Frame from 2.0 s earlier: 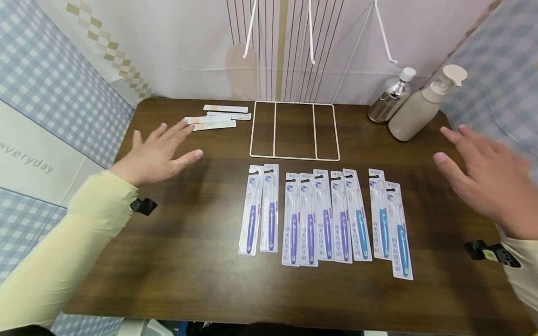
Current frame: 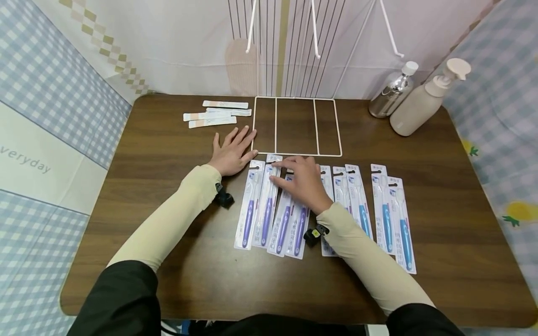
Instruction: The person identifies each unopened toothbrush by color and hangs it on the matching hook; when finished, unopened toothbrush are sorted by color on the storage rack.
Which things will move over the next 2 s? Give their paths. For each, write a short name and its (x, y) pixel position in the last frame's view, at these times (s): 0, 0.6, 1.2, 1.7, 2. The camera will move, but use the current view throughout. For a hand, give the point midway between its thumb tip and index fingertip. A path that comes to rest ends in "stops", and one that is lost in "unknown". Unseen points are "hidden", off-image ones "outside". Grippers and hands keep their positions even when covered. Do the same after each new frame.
packaged purple toothbrush: (267, 202) (328, 137) (381, 103) (370, 74) (365, 53)
right hand: (273, 171) (340, 117) (396, 76) (381, 50) (375, 29)

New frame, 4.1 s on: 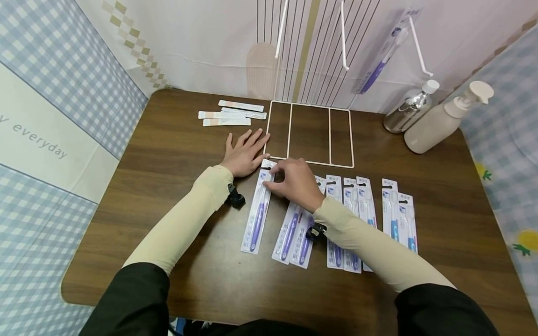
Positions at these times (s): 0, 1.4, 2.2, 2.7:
packaged purple toothbrush: (259, 206) (415, 119) (392, 74) (393, 64)
right hand: (269, 178) (435, 94) (405, 53) (407, 48)

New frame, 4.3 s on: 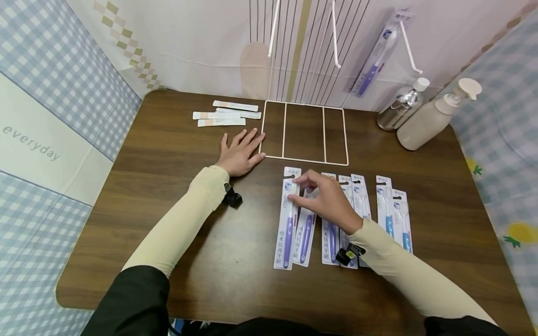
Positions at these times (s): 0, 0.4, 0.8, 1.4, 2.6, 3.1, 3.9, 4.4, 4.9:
packaged purple toothbrush: (288, 218) (310, 196) (383, 133) (391, 106) (380, 63) stops
packaged purple toothbrush: (306, 223) (306, 223) (306, 223) (306, 223) (306, 223) (306, 223) (311, 218) (322, 207) (398, 130)
right hand: (294, 191) (317, 172) (398, 109) (405, 80) (398, 58) (336, 151) (316, 191) (326, 179) (407, 107)

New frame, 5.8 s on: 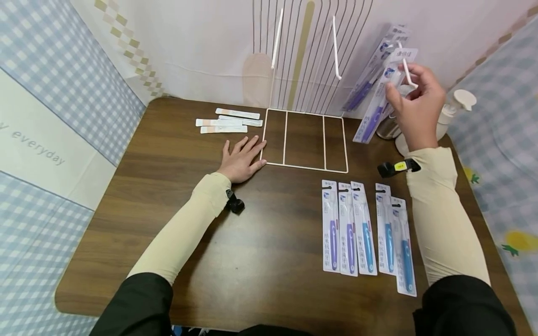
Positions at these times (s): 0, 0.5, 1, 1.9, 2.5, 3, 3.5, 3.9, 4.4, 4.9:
packaged purple toothbrush: (384, 96) (383, 87) (379, 81) (379, 81) (379, 81) (379, 81) (379, 81) (379, 81) hidden hidden
packaged purple toothbrush: (331, 226) (331, 226) (331, 226) (332, 224) (335, 215) (364, 176) (396, 125) (394, 128) (387, 97) (382, 86)
right hand: (393, 74) (392, 65) (381, 97) (331, 194) (336, 187) (369, 155) (406, 100) (402, 101) (392, 77) (391, 75)

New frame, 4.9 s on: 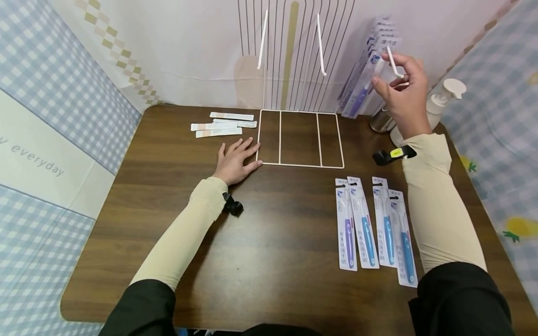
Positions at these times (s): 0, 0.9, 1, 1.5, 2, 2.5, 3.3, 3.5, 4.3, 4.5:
packaged purple toothbrush: (346, 224) (346, 221) (346, 222) (344, 226) (343, 213) (384, 134) (375, 103) (373, 95) (371, 80) (371, 80)
right hand: (378, 69) (347, 193) (346, 194) (343, 198) (342, 189) (396, 116) (384, 80) (383, 73) (383, 100) (373, 133)

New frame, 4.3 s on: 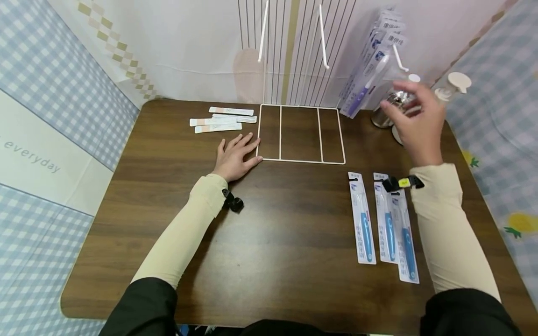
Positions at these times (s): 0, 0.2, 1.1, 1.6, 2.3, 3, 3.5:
packaged blue toothbrush: (362, 217) (362, 217) (365, 218) (350, 195) (329, 112) (309, 74) (312, 55)
right hand: (387, 95) (375, 129) (355, 189) (341, 170) (333, 90) (316, 52) (316, 36)

